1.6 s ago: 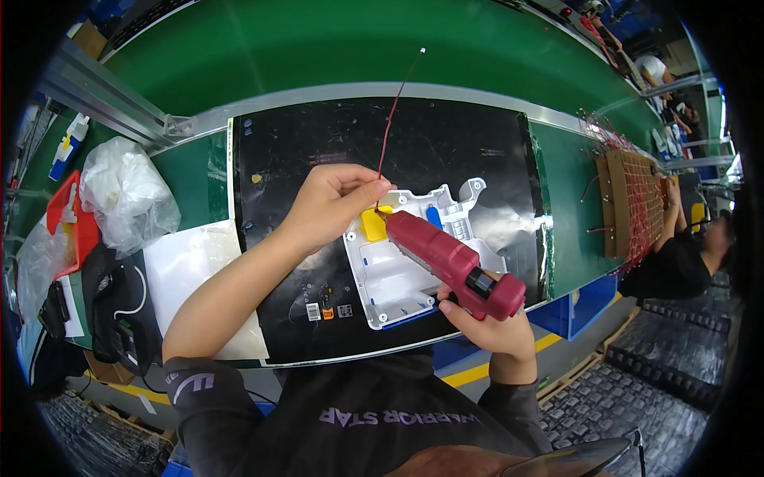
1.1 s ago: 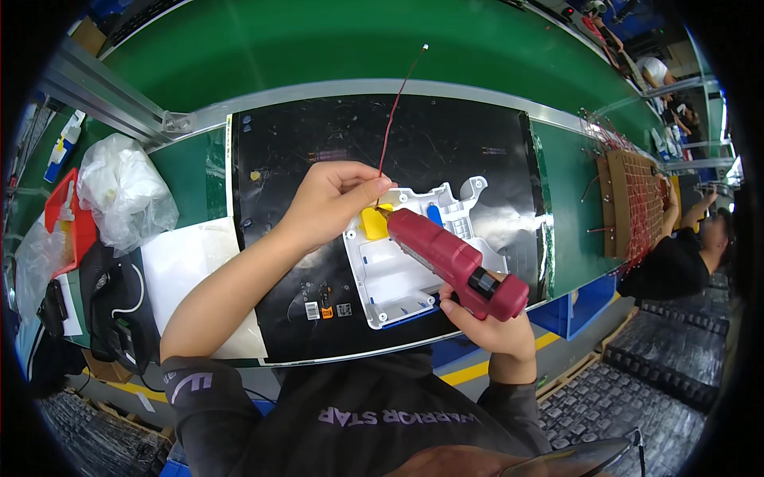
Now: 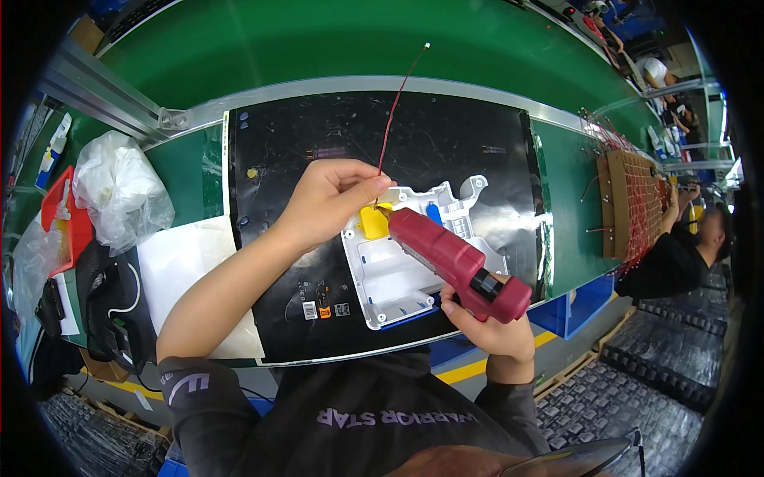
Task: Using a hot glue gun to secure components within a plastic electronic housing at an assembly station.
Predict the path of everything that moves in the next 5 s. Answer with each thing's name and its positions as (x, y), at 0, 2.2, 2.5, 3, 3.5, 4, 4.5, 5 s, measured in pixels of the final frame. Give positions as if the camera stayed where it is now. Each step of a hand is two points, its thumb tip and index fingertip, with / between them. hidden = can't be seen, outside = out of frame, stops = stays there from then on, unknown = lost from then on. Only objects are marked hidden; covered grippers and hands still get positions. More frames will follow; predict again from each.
red hot glue gun: (457, 264) (478, 258) (466, 264) (468, 267) (478, 281) (465, 271) (469, 276) (471, 281)
right hand: (445, 309)/(449, 293) (460, 314)/(458, 285) (457, 321)/(453, 291) (458, 325)/(452, 294) (463, 334)/(462, 304) (452, 324)/(449, 295) (457, 328)/(455, 296) (460, 333)/(457, 301)

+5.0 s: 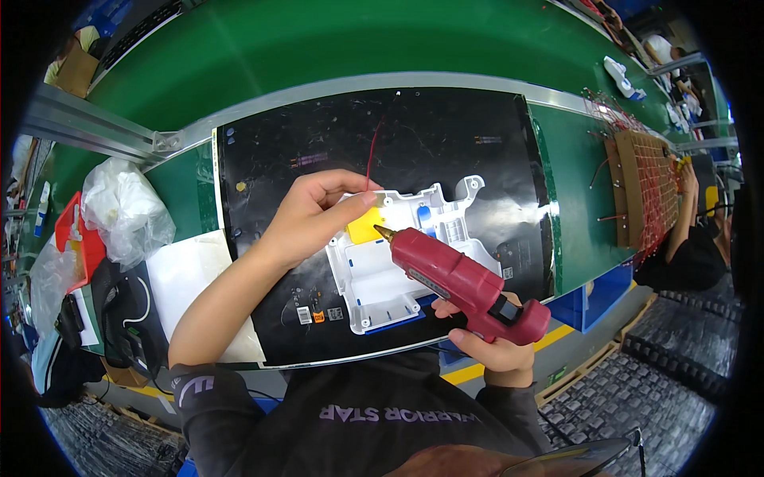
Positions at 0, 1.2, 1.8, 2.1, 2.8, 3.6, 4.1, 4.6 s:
red hot glue gun: (463, 283) (476, 289) (481, 287) (483, 267) (466, 244) (470, 213) (463, 210) (463, 215)
white and blue plastic housing with red wire: (405, 254) (410, 266) (399, 257) (375, 129) (181, 41) stops
left hand: (369, 197)/(377, 195) (371, 194)/(380, 194) (349, 158)/(359, 156) (320, 65)/(326, 63) outside/(280, 0) (240, 273)/(236, 244) (226, 257)/(221, 230) unknown
right hand: (452, 337)/(448, 304) (462, 346)/(458, 314) (464, 345)/(462, 317) (467, 324)/(463, 298) (455, 299)/(451, 270) (451, 267)/(447, 240) (446, 255)/(442, 232) (446, 259)/(440, 235)

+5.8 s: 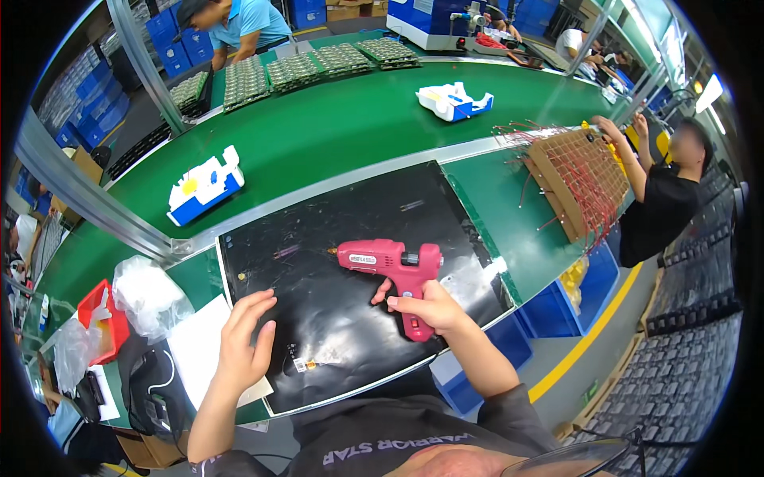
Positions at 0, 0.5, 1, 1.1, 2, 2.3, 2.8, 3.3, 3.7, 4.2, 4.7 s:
red hot glue gun: (394, 266) (393, 272) (387, 279) (386, 281) (393, 284) (415, 300) (434, 272) (426, 267) (429, 267) (424, 275) (399, 301)
white and blue plastic housing with red wire: (454, 103) (454, 103) (454, 103) (447, 95) (394, 111) (344, 171) (358, 292) (359, 294) (359, 294) (361, 300) (366, 310)
left hand: (270, 324)/(272, 302) (335, 207)/(341, 188) (399, 127)/(402, 113) (408, 123)/(408, 108) (357, 150)/(351, 129) (319, 227)/(308, 203) (339, 358)/(331, 341) (306, 313)/(310, 287) (328, 269)/(338, 253) (328, 246)/(334, 249) (328, 264)/(336, 271)
right hand: (390, 303)/(383, 286) (388, 310)/(380, 286) (388, 318)/(380, 299) (387, 319)/(379, 300) (397, 324)/(387, 306) (425, 340)/(407, 323) (436, 324)/(426, 299) (427, 319)/(418, 291) (425, 319)/(416, 293) (422, 331)/(413, 302) (407, 347)/(394, 319)

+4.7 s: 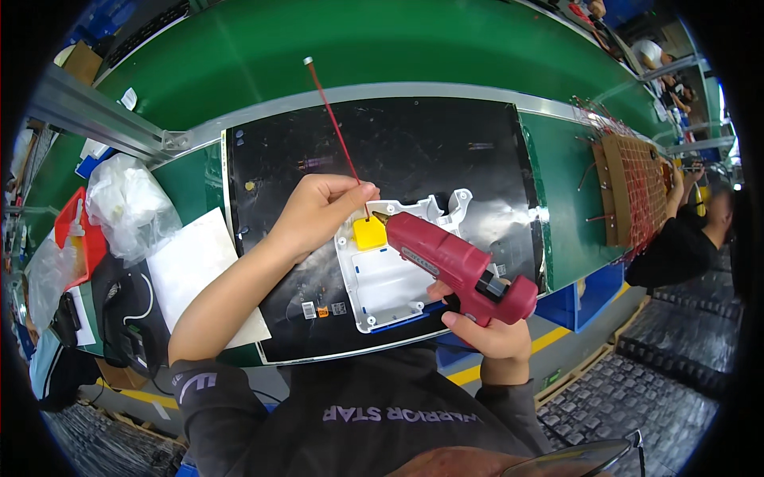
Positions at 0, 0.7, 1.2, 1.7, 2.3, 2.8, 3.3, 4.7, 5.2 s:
red hot glue gun: (454, 265) (445, 275) (447, 276) (446, 279) stops
left hand: (370, 192)/(373, 200) (377, 202)/(375, 206) (378, 202)/(375, 209) (379, 198)/(376, 211) (370, 215)/(387, 203) (373, 208)/(385, 202) (377, 205)/(381, 211) stops

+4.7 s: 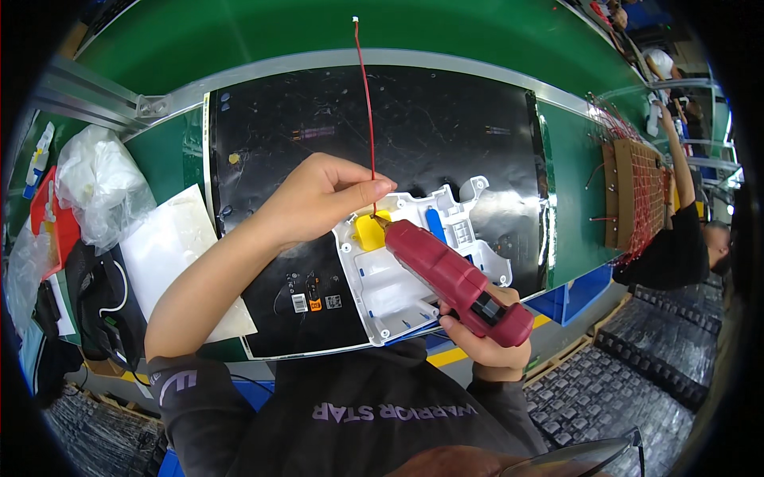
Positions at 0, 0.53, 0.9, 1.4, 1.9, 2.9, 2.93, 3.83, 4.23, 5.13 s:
red hot glue gun: (451, 277) (452, 280) (451, 280) (452, 280) (451, 281) (454, 278) (454, 278) (467, 276) (497, 270) (487, 282)
right hand: (445, 324)/(449, 298) (447, 324)/(450, 297) (447, 324)/(450, 297) (449, 325)/(451, 299) (444, 328)/(449, 299) (450, 325)/(453, 297) (450, 325)/(453, 296) (456, 329)/(457, 300) (472, 334)/(475, 298) (471, 341)/(470, 306)

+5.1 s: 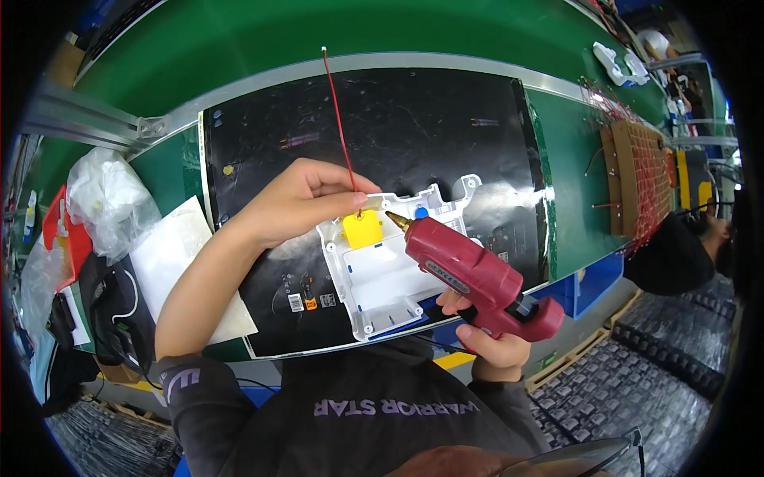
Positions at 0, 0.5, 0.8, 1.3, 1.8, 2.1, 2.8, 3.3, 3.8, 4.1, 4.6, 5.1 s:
red hot glue gun: (477, 274) (477, 274) (475, 271) (476, 278) (486, 273) (481, 249) (453, 240) (446, 243) (458, 242) (467, 218) (473, 214) (472, 215)
white and blue plastic housing with red wire: (403, 256) (404, 254) (409, 254) (406, 257) (380, 136) (333, 18) (305, 1) (271, 11) (225, 7) stops
left hand: (366, 202)/(375, 193) (367, 196)/(377, 189) (371, 194)/(378, 190) (368, 190)/(379, 194) (322, 68)/(332, 70) outside outside (232, 40)/(223, 26) (198, 67)/(180, 48) (231, 224)/(222, 179) (246, 258)/(246, 227) (245, 264)/(242, 233)
right hand: (464, 336)/(461, 300) (463, 336)/(459, 301) (461, 335)/(458, 299) (462, 340)/(461, 304) (467, 331)/(468, 298) (459, 307)/(458, 279) (438, 292)/(434, 263) (431, 296)/(429, 259) (439, 289)/(437, 261) (443, 267)/(440, 237) (453, 253)/(448, 231) (452, 254)/(448, 231)

